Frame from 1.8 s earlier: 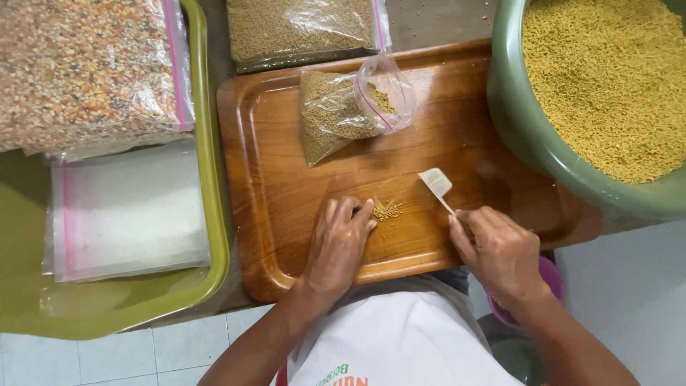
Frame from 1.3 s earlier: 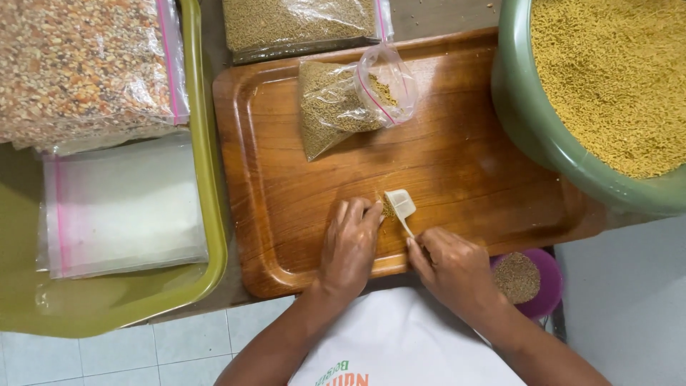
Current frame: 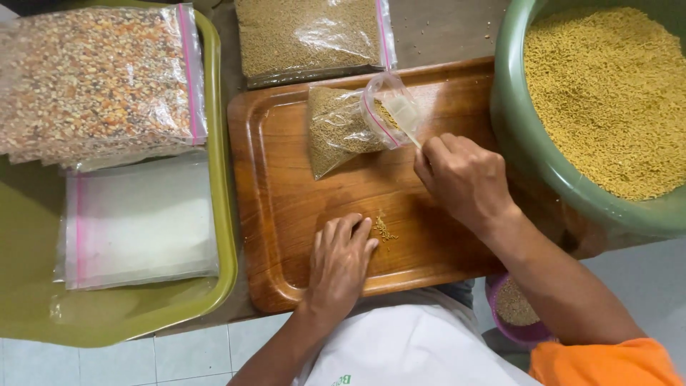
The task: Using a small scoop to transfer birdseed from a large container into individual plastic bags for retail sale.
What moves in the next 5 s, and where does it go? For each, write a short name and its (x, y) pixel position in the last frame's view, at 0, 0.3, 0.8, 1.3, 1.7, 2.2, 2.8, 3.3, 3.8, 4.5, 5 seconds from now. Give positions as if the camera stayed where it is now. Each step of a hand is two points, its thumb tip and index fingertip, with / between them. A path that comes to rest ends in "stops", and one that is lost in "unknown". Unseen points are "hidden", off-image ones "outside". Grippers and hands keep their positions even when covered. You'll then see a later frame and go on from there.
small translucent plastic scoop: (401, 114) (420, 137) (394, 225) (410, 206) (403, 109) (393, 208) (427, 229) (404, 248) (417, 227) (476, 164) (451, 233)
small open zip bag of birdseed: (358, 120) (358, 120) (358, 120) (358, 120) (358, 120) (358, 120) (365, 124) (363, 124) (361, 127) (357, 138) (358, 137)
left hand: (376, 242)/(370, 225) (383, 247)/(379, 227) (380, 237)/(378, 239) (382, 231)/(381, 228) (381, 256)/(377, 228) (367, 168)/(326, 103) (370, 162)/(338, 86) (358, 157)/(339, 88) (354, 160)/(336, 93) (353, 179)/(329, 104) (355, 179)/(333, 106)
right hand: (422, 148)/(435, 161) (437, 171)/(448, 182) (415, 252)/(427, 259) (436, 240)/(433, 245) (426, 134)/(443, 152) (422, 226)/(414, 210) (457, 242)/(446, 224) (439, 251)/(418, 239) (447, 236)/(437, 221) (488, 194)/(486, 177) (474, 268)/(470, 245)

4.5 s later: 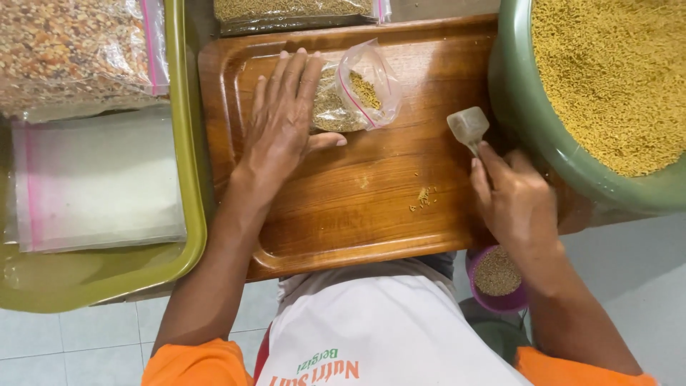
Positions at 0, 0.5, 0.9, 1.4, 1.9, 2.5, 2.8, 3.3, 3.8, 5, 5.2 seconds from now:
small translucent plastic scoop: (469, 130) (438, 202) (345, 224) (428, 203) (444, 145) (403, 43) (421, 27) (446, 45) (418, 44) (427, 55) (438, 3)
small open zip bag of birdseed: (343, 94) (344, 92) (340, 95) (342, 94) (356, 99) (368, 96) (370, 89) (377, 89) (373, 95) (383, 91) (379, 91)
left hand: (338, 142)/(314, 54) (341, 142)/(317, 56) (335, 137)/(309, 56) (329, 136)/(311, 56) (369, 74)/(335, 35) (363, 67)/(361, 23) (358, 65)/(364, 22) (376, 65)/(378, 50) (387, 35)/(373, 35) (388, 91)/(381, 91) (383, 91)/(383, 85)
right hand: (479, 163)/(479, 145) (458, 239)/(456, 215) (389, 233)/(365, 222) (495, 212)/(449, 199) (481, 175)/(463, 159) (387, 104)/(400, 103) (413, 91)/(422, 96) (429, 101)/(449, 110) (409, 102)/(423, 108) (420, 109)/(425, 120) (418, 67)/(424, 83)

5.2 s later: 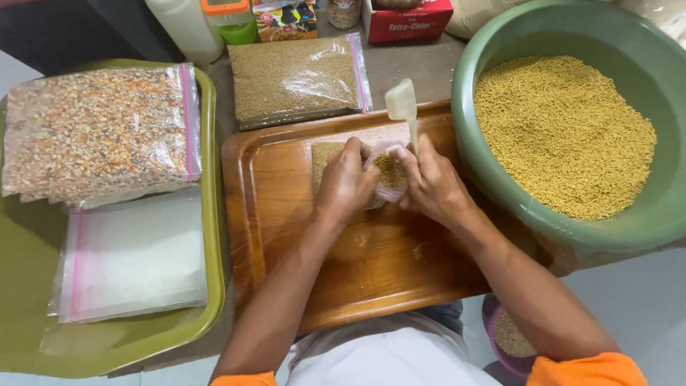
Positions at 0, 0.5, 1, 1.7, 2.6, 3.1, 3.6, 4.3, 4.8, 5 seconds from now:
small translucent plastic scoop: (404, 106) (462, 130) (560, 106) (545, 125) (435, 140) (412, 144) (523, 105) (582, 144) (526, 155) (528, 149)
left hand: (371, 169)/(372, 163) (374, 152)/(372, 136) (373, 153)/(375, 154) (377, 139)/(378, 145) (378, 139)/(379, 149) (378, 138)/(378, 150) (401, 166)/(419, 122) (403, 135)/(379, 110) (389, 157)/(383, 152) (388, 160)/(386, 152)
right hand: (395, 150)/(403, 160) (461, 178)/(462, 184) (586, 131)/(587, 156) (589, 140)/(571, 149) (480, 152)/(466, 167) (442, 170)/(456, 178) (558, 149)/(560, 136) (612, 155)/(613, 160) (562, 152)/(557, 173) (578, 148)/(569, 163)

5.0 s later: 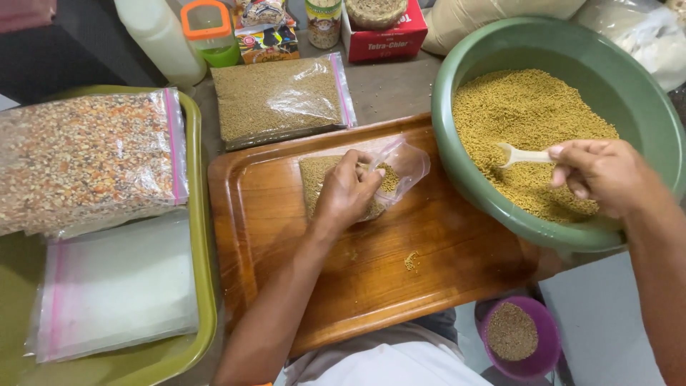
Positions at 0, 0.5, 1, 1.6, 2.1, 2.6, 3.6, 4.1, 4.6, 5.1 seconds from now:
small translucent plastic scoop: (508, 155) (525, 127) (438, 140) (426, 140) (403, 169) (399, 185) (516, 160) (556, 152) (552, 182) (522, 154)
left hand: (376, 172)/(374, 164) (378, 162)/(375, 167) (358, 160)/(360, 170) (377, 154)/(372, 159) (391, 152)/(382, 155) (376, 152)/(372, 157) outside (386, 209)/(390, 210) (399, 163)/(369, 172) (373, 171)/(375, 181)
right hand: (553, 153)/(546, 167) (587, 130)/(582, 143) (489, 133)/(487, 172) (458, 175)/(453, 164) (423, 202)/(404, 184) (406, 208)/(399, 204) (557, 165)/(545, 160) (588, 151)/(582, 154) (589, 168)/(578, 178) (576, 150)/(561, 155)

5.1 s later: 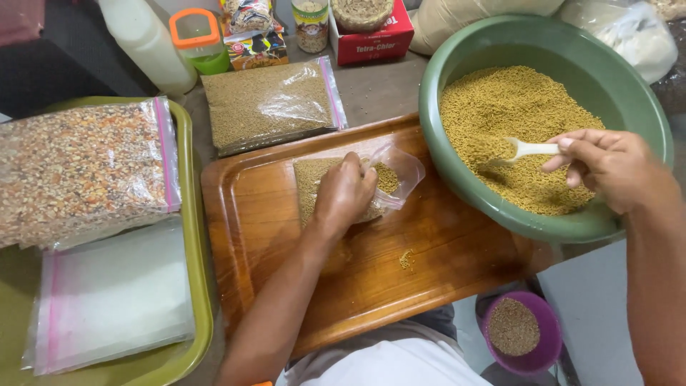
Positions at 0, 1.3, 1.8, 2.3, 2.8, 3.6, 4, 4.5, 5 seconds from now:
small translucent plastic scoop: (509, 149) (411, 155) (405, 170) (382, 187) (366, 204) (513, 130) (491, 141) (505, 116) (412, 145)
small open zip bag of birdseed: (359, 187) (359, 188) (358, 189) (346, 189) (336, 188) (340, 191) stops
left hand: (364, 171)/(367, 181) (359, 166)/(361, 178) (351, 175)/(346, 162) (347, 161)/(335, 146) (355, 149)/(351, 145) (347, 169)/(343, 181) (340, 172)/(343, 183) (343, 167)/(343, 181) (346, 166)/(346, 180)
right hand: (561, 143)/(547, 148) (440, 168)/(439, 159) (444, 210)/(425, 188) (421, 216)/(401, 203) (400, 236)/(382, 220) (547, 128)/(538, 139) (536, 134)/(527, 139) (565, 119)/(558, 123) (464, 136)/(450, 145)

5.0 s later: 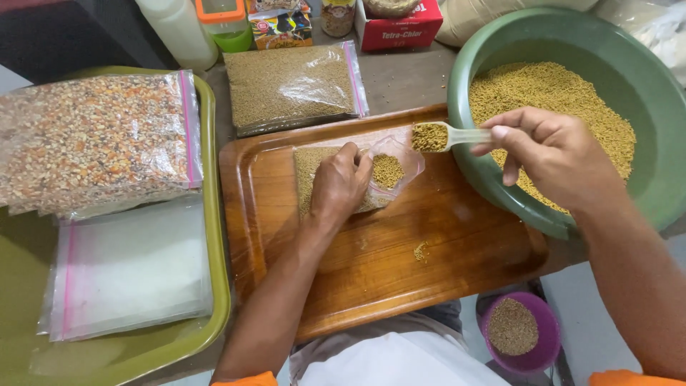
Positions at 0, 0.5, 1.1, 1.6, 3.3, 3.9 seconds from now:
small translucent plastic scoop: (439, 136) (413, 146) (512, 96) (496, 128) (597, 163) (547, 147)
right hand: (496, 129)/(479, 138) (446, 160)/(444, 150) (537, 111)/(541, 112) (532, 141)/(523, 133) (613, 146)/(611, 158) (583, 145)/(569, 151)

